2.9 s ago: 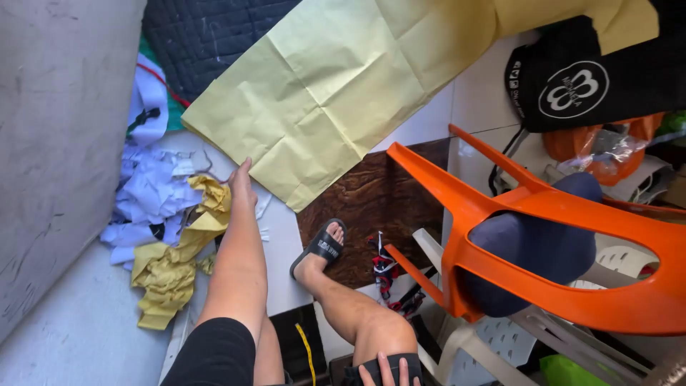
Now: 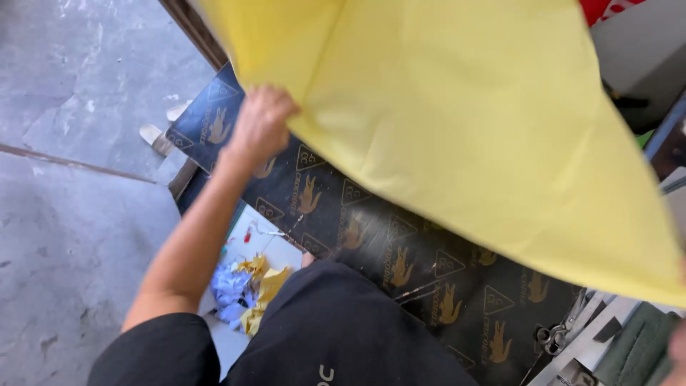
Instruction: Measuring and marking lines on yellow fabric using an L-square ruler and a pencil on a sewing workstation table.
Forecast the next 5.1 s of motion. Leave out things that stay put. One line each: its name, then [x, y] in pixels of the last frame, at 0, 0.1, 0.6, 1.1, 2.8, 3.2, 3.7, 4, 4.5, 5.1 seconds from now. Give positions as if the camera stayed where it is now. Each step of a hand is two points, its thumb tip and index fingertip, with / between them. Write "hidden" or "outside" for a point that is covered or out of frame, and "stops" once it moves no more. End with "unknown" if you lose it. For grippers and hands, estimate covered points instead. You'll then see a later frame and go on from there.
large yellow sheet: [450, 118] [431, 119] [411, 191] [420, 189] hidden [357, 176] stops
metal L-square ruler: hidden hidden [568, 245] [568, 245] [629, 291] [616, 283] [588, 294] stops
dark angular pattern weight: hidden hidden hidden hidden [605, 320] [605, 320] [603, 320] [605, 318] [365, 152] [292, 80]
left hand: [267, 120]/[290, 116] [274, 151]/[298, 146] [272, 191]/[281, 180] [302, 140]/[294, 124] unknown
right hand: [655, 284]/[650, 267] [622, 305]/[618, 281] [492, 337]/[505, 323] [434, 274]/[463, 272] [565, 326]/[584, 322] [575, 326]/[580, 331] [581, 328]/[613, 331] [601, 324]/[609, 336] [370, 158]/[378, 163] [372, 188]/[391, 177]

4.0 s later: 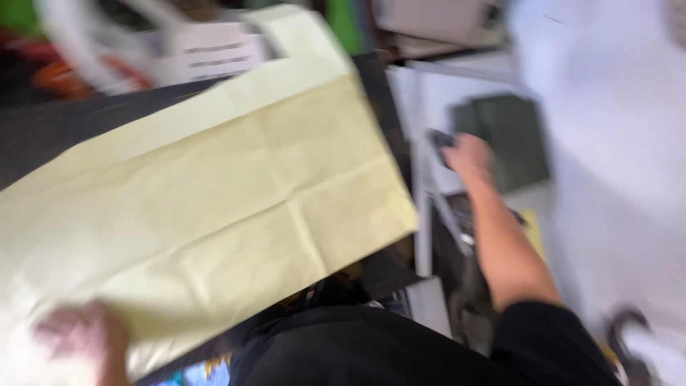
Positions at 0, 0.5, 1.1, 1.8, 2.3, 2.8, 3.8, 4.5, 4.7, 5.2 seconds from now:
large yellow sheet: [182, 214] [182, 214] [182, 214] [178, 211] [348, 314] stops
metal L-square ruler: [418, 139] [418, 139] [418, 139] [418, 139] [418, 139] [433, 154] [350, 226] stops
dark angular pattern weight: [442, 145] [124, 230] outside [12, 234] [1, 248] stops
left hand: [80, 290]/[41, 305] [76, 292]/[40, 286] outside [21, 225]/[3, 242] [68, 292]/[15, 301] [118, 330]/[73, 353] [136, 335]/[93, 346] outside/[186, 378] [222, 355]/[230, 348] [230, 315]/[239, 310]
right hand: [443, 151]/[456, 152] [140, 228]/[156, 218] [172, 253]/[177, 226] [296, 292]/[316, 269] [392, 235]/[415, 217] [428, 233]/[443, 218] [427, 276]/[434, 265] [406, 349]/[412, 341] outside outside

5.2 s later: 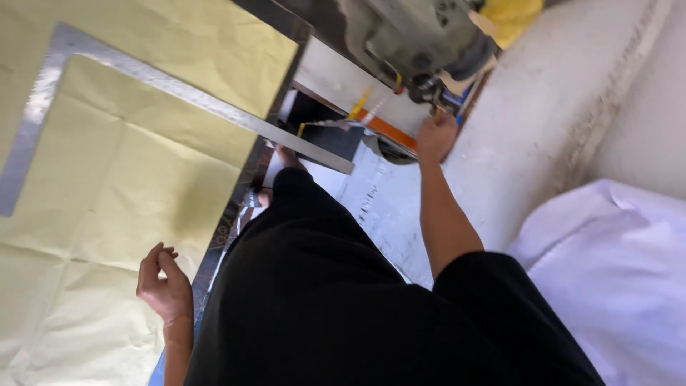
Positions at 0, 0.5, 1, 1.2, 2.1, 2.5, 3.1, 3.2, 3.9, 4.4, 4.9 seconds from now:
tan paper pattern piece: [468, 70] [468, 70] [468, 70] [468, 70] [303, 84] [286, 160] [266, 202] [260, 178] [301, 154] [476, 108] [468, 96]
left hand: [157, 259]/[163, 248] [164, 251]/[169, 242] [182, 207]/[185, 198] [175, 209]/[179, 201] [320, 70]/[309, 59] [235, 126]/[244, 116] [246, 232]/[245, 220] [218, 212]/[217, 205] [279, 164]/[282, 172] [235, 169]/[234, 162] [244, 280]/[247, 273]
right hand: [434, 118]/[434, 118] [440, 112]/[439, 110] [300, 163]/[309, 140] [367, 114]/[366, 109] [347, 145]/[353, 152] [285, 171]/[282, 162] [286, 201]/[279, 198] [297, 177]/[285, 198] [317, 184]/[334, 119] [498, 117]/[486, 119] [462, 113]/[492, 108]

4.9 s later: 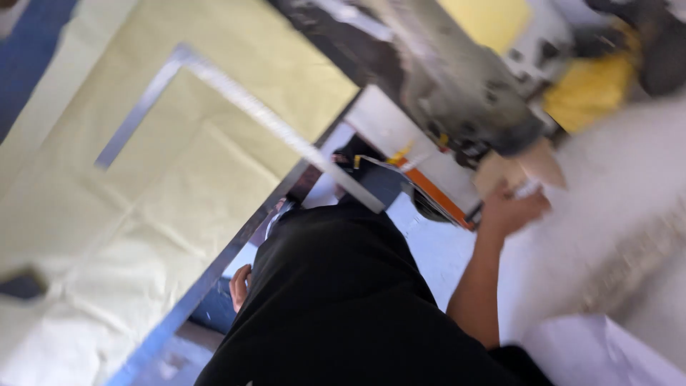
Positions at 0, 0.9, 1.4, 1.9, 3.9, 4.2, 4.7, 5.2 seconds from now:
metal L-square ruler: [247, 102] [302, 93] [313, 103] hidden hidden [286, 86] [292, 85] [272, 113]
orange pencil: hidden hidden [401, 173] hidden [303, 44] [255, 31] [294, 56] [345, 160]
tan paper pattern piece: [517, 169] [503, 175] stops
left hand: [246, 280]/[251, 274] [291, 95]/[263, 74] [304, 91]/[271, 73] unknown
right hand: [504, 185]/[537, 189] [385, 183]/[393, 168] [393, 175]/[394, 162] [393, 126]/[390, 130] [288, 51]/[288, 65] [248, 35]/[248, 41] [289, 57]/[301, 71] [341, 170]/[333, 154]

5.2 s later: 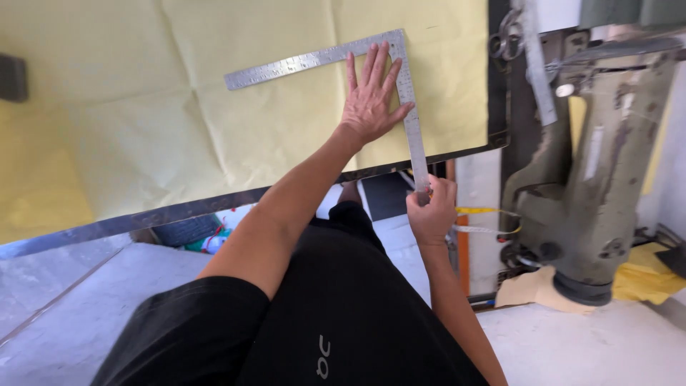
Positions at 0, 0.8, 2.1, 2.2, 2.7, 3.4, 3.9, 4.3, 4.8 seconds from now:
metal L-square ruler: [407, 102] [293, 139] [284, 122] [285, 123] [282, 133] [166, 164] [156, 166] [166, 165] [136, 158]
dark angular pattern weight: [12, 78] [12, 78] [12, 78] [12, 78] [12, 78] [12, 78] outside hidden hidden
orange pencil: [431, 192] [315, 200] [269, 41] [269, 41] [310, 227] hidden hidden hidden [167, 243]
left hand: [413, 105]/[398, 57] [292, 132]/[277, 88] [289, 129]/[276, 81] [289, 131]/[278, 83] [269, 128]/[255, 84] outside [20, 114]/outside unknown
right hand: [419, 196]/[425, 179] [302, 204]/[312, 194] [260, 35]/[260, 53] [264, 39]/[269, 59] [294, 223]/[311, 213] [177, 253]/[189, 242] [161, 258]/[176, 247] [172, 254]/[183, 250] [154, 248]/[165, 234]

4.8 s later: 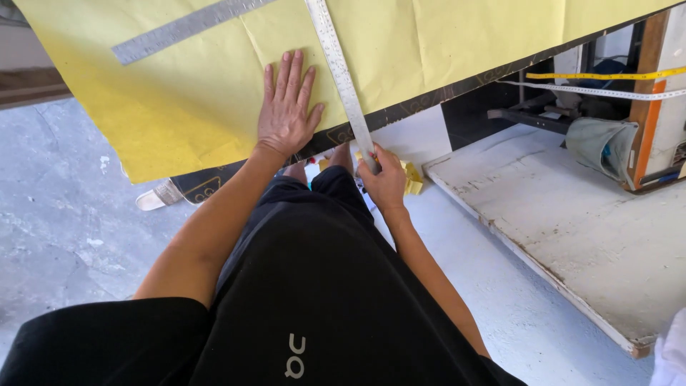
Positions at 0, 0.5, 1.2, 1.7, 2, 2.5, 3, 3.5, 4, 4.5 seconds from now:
metal L-square ruler: [337, 62] [340, 71] [341, 73] [340, 71] [330, 46] [329, 49] [334, 52] [339, 13] outside outside
orange pencil: [374, 157] [372, 163] [370, 151] [374, 153] [389, 41] outside hidden hidden hidden hidden
left hand: [326, 102]/[314, 63] [347, 81]/[327, 26] [342, 79]/[325, 27] [343, 77]/[325, 24] [341, 77]/[324, 17] [340, 78]/[322, 16] [340, 78]/[325, 23] [332, 69]/[319, 25] outside outside
right hand: [362, 163]/[367, 149] [359, 169]/[365, 159] [359, 162]/[370, 136] [363, 154]/[370, 135] [384, 29]/[375, 35] outside [365, 85]/[368, 80] [434, 126]/[445, 113] outside outside

